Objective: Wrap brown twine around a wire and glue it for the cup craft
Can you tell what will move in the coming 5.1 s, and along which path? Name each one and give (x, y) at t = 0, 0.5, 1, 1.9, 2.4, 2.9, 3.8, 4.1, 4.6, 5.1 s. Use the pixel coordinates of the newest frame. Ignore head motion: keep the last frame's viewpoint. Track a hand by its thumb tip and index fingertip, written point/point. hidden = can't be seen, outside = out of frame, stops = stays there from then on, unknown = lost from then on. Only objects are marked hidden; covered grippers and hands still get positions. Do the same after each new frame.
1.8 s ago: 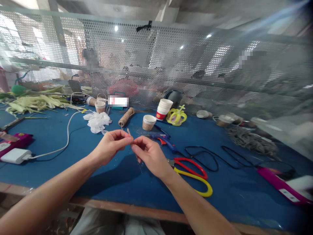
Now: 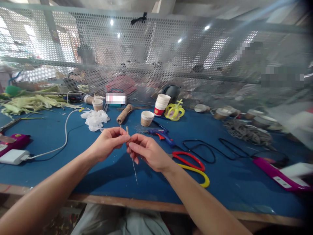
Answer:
thin wire wrapped with brown twine: (132, 151) (133, 150) (133, 150) (127, 141) (127, 142) (129, 144) (125, 155) (125, 157) (125, 154) (126, 152)
left hand: (131, 136)/(125, 140) (130, 137)/(127, 137) (129, 136)/(126, 139) (125, 130)/(120, 133) (125, 130)/(121, 133) (125, 130)/(120, 134) (130, 142)/(126, 146) stops

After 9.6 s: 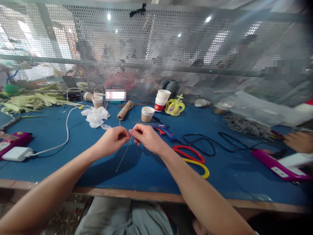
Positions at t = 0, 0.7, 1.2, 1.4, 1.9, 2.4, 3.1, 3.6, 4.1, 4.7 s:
thin wire wrapped with brown twine: (126, 149) (128, 139) (129, 139) (130, 138) (129, 142) (129, 139) (131, 136) (130, 136) (131, 141) (129, 140)
left hand: (128, 138)/(127, 141) (129, 127)/(125, 132) (129, 128)/(125, 131) (128, 129)/(126, 130) (129, 129)/(124, 132) (128, 128)/(123, 131) (126, 128)/(125, 129) (128, 129)/(123, 131) stops
right hand: (128, 130)/(133, 136) (127, 134)/(127, 137) (126, 135)/(129, 137) (127, 133)/(129, 135) (126, 138)/(127, 138) (125, 136)/(127, 137) (126, 134)/(129, 135) (127, 134)/(128, 135) (126, 136)/(129, 137) (126, 136)/(127, 138)

